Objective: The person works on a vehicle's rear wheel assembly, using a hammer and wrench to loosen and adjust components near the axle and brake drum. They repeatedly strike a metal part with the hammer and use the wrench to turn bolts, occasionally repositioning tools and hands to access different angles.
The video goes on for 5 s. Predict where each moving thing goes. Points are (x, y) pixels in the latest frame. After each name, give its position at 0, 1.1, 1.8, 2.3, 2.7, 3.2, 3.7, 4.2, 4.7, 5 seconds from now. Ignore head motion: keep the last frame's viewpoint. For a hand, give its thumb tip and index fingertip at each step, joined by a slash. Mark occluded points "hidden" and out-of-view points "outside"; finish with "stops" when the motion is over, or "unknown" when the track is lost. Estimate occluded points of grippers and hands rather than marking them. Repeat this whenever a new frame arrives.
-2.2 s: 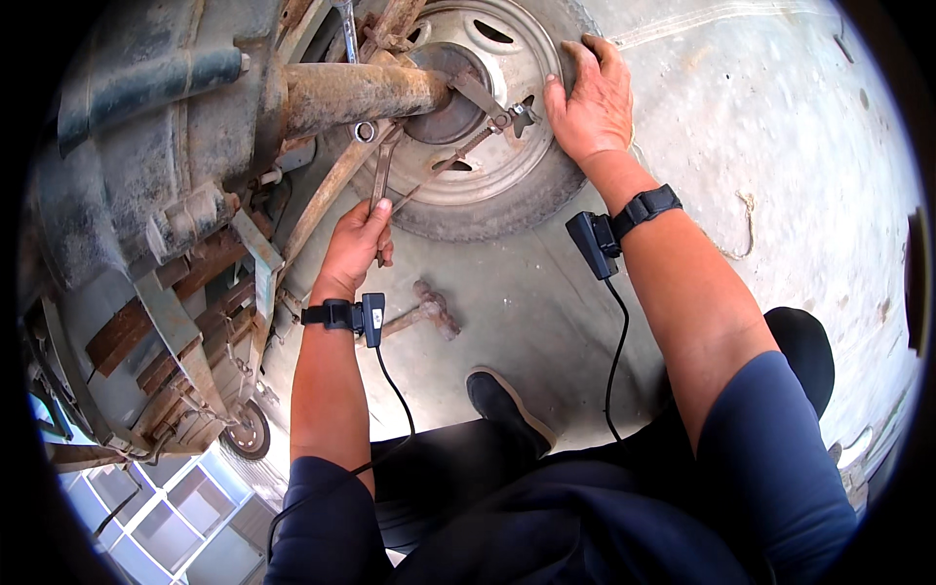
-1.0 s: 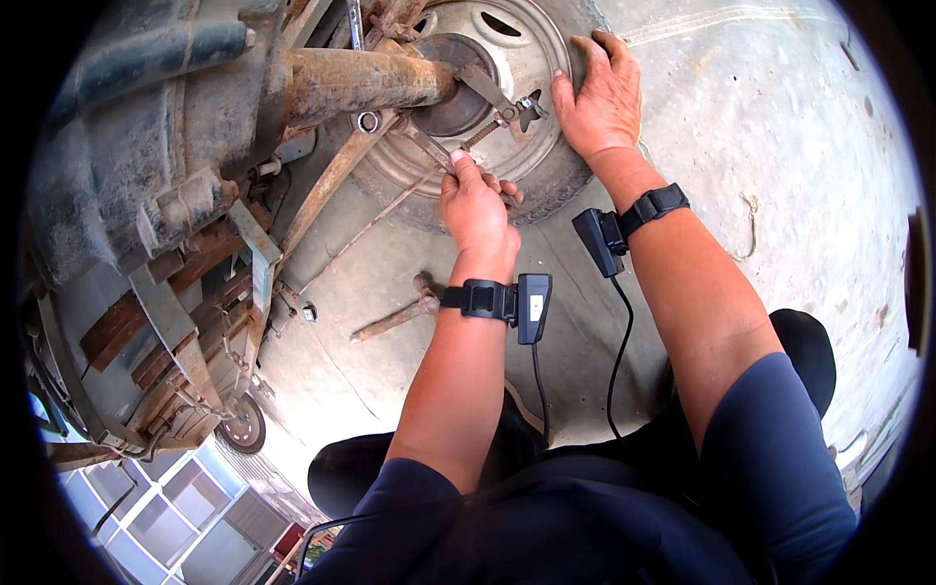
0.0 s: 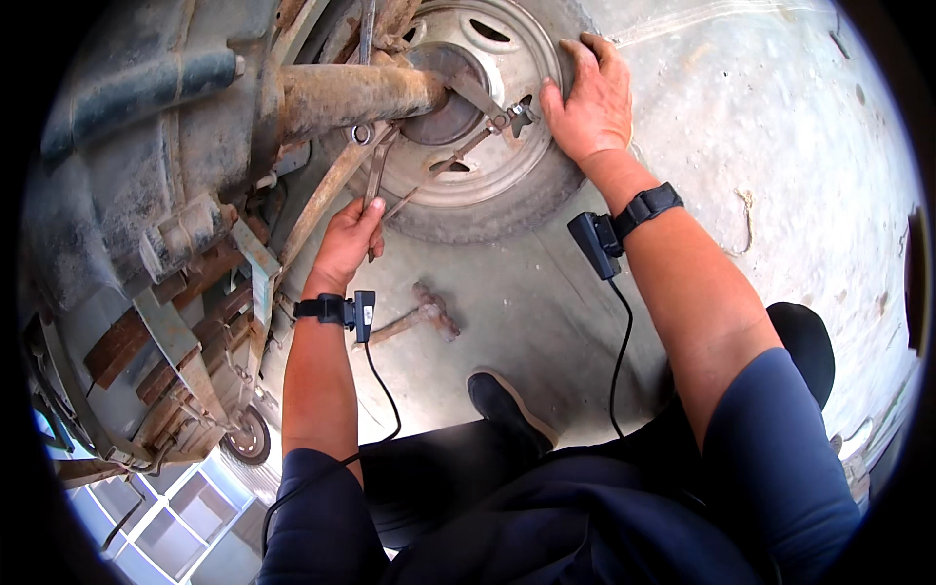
rusty open-end wrench: (373, 187) (433, 177) (376, 195) (423, 188) (429, 181) (382, 192) (359, 188) (383, 208) (426, 192) (438, 175)
left hand: (383, 199)/(380, 222) (446, 164)/(464, 190) (388, 211)/(382, 230) (438, 188)/(448, 211) (443, 175)/(458, 198) (401, 203)/(390, 226) (372, 203)/(359, 221) (391, 222)/(376, 237) (446, 193)/(454, 216) (455, 165)/(471, 189)

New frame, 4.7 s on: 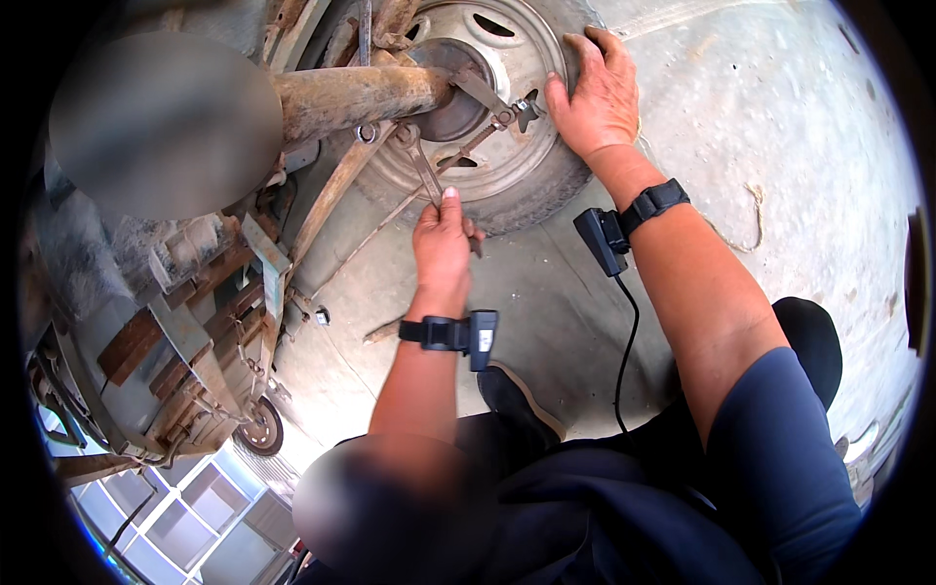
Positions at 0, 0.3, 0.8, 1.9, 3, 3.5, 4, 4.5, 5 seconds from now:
rusty open-end wrench: (433, 187) (444, 171) (442, 171) (374, 181) (453, 170) (459, 150) (460, 150) (468, 134) (436, 172)
left hand: (452, 188)/(461, 211) (461, 161)/(477, 184) (458, 166)/(473, 188) (390, 192)/(378, 206) (471, 163)/(484, 181) (472, 135)/(493, 147) (469, 135)/(492, 148) (466, 113)/(495, 119) (447, 161)/(466, 181)

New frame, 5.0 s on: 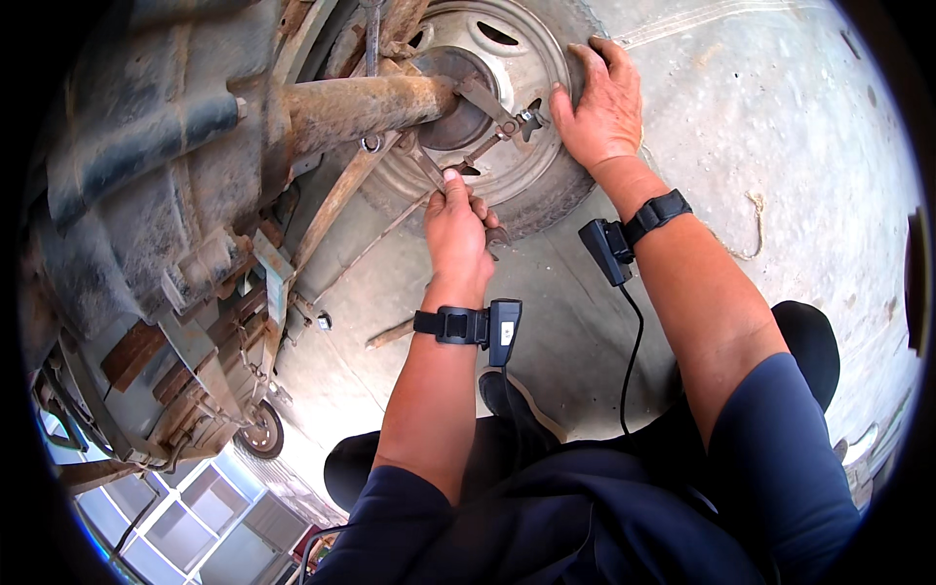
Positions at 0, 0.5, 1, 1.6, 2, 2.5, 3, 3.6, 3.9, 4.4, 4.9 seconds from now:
rusty open-end wrench: (440, 181) (427, 186) (412, 189) (391, 197) (432, 199) (442, 177) (438, 177) (407, 190) (380, 189) (391, 208) (434, 193)
left hand: (451, 170)/(469, 190) (436, 174)/(450, 199) (431, 189)/(430, 212) (400, 212)/(386, 222) (445, 199)/(455, 219) (454, 167)/(471, 189) (448, 163)/(463, 185) (424, 195)/(424, 216) (396, 196)/(380, 209) (404, 219)/(397, 233) (453, 189)/(463, 210)

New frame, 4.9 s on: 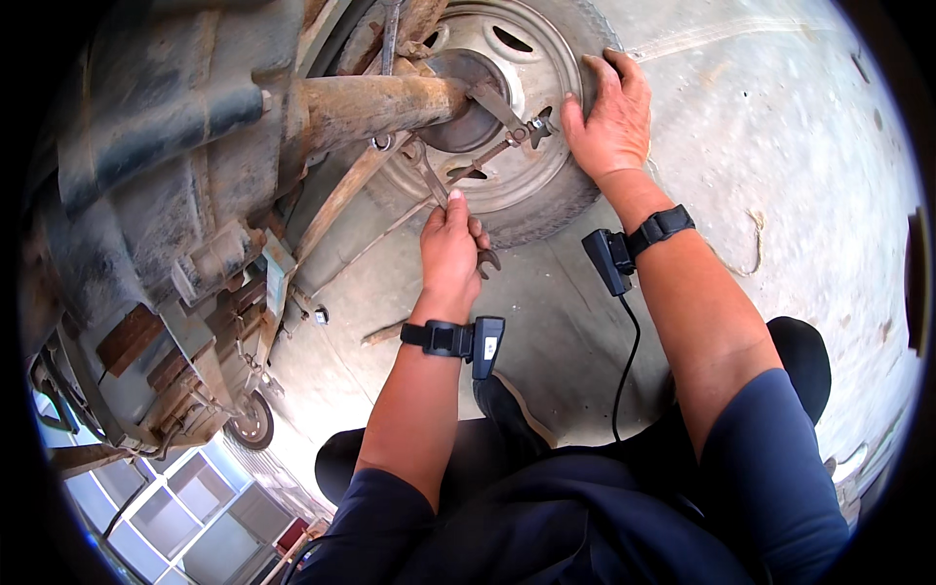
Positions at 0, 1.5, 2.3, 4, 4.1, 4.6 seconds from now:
rusty open-end wrench: (440, 195) (468, 154) (454, 175) (385, 199) (380, 202) (449, 209)
left hand: (459, 192)/(468, 213) (465, 136)/(493, 148) (464, 163)/(481, 184) (386, 224)/(373, 216) (387, 227)/(373, 221) (472, 225)/(476, 239)

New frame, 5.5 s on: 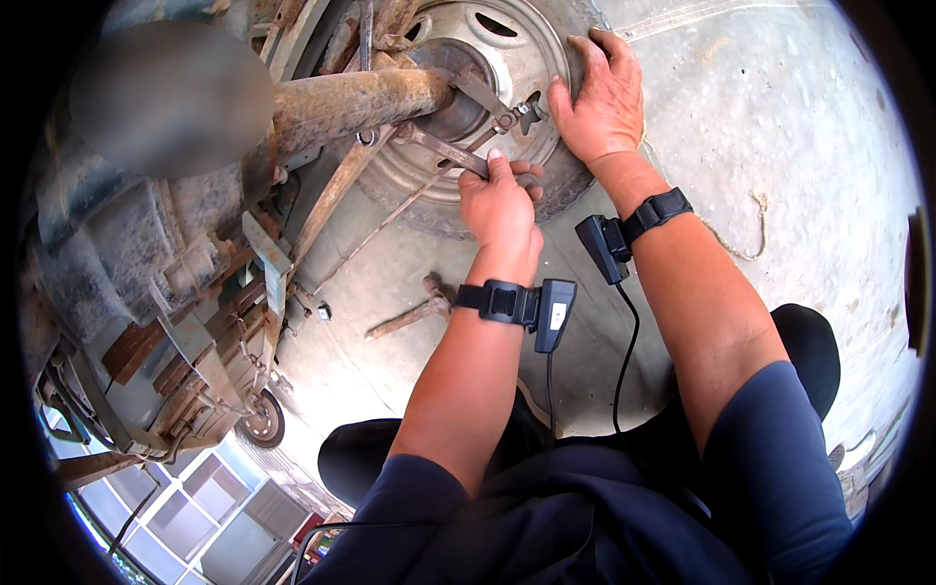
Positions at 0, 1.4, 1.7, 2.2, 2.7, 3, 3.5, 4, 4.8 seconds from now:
rusty open-end wrench: (468, 159) (444, 179) (443, 177) (432, 187) (405, 193) (378, 185) (375, 185) (383, 190) (441, 202)
left hand: (495, 149)/(502, 161) (464, 179)/(472, 197) (464, 176)/(472, 193) (452, 186)/(459, 204) (420, 205)/(411, 213) (388, 203)/(373, 204) (389, 208)/(375, 210) (396, 209)/(383, 214) (459, 207)/(466, 221)

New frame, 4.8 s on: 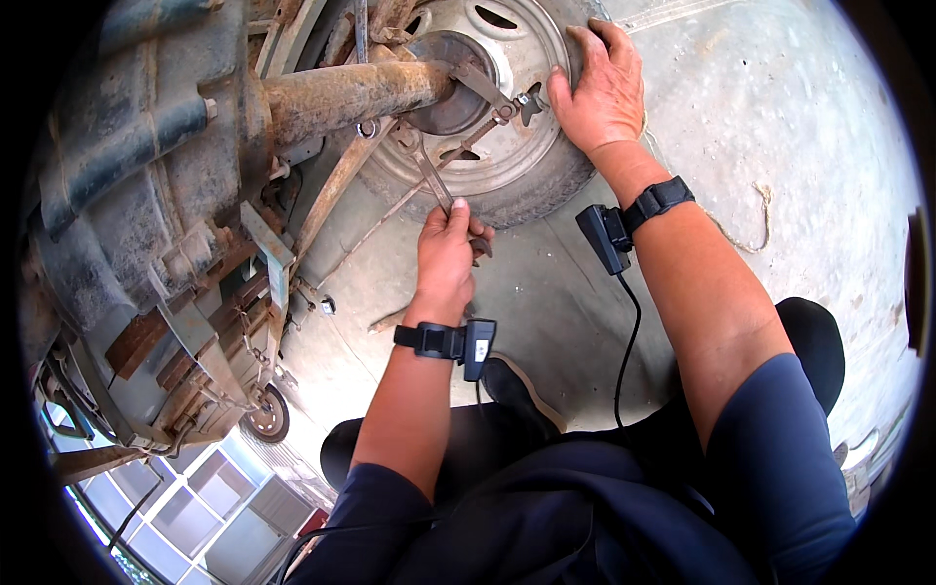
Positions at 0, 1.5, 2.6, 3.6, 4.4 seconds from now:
rusty open-end wrench: (442, 195) (462, 158) (439, 165) (440, 174) (390, 175)
left hand: (460, 200)/(468, 214) (477, 148)/(489, 159) (458, 162)/(468, 178) (469, 185)/(454, 187) (396, 204)/(378, 197)

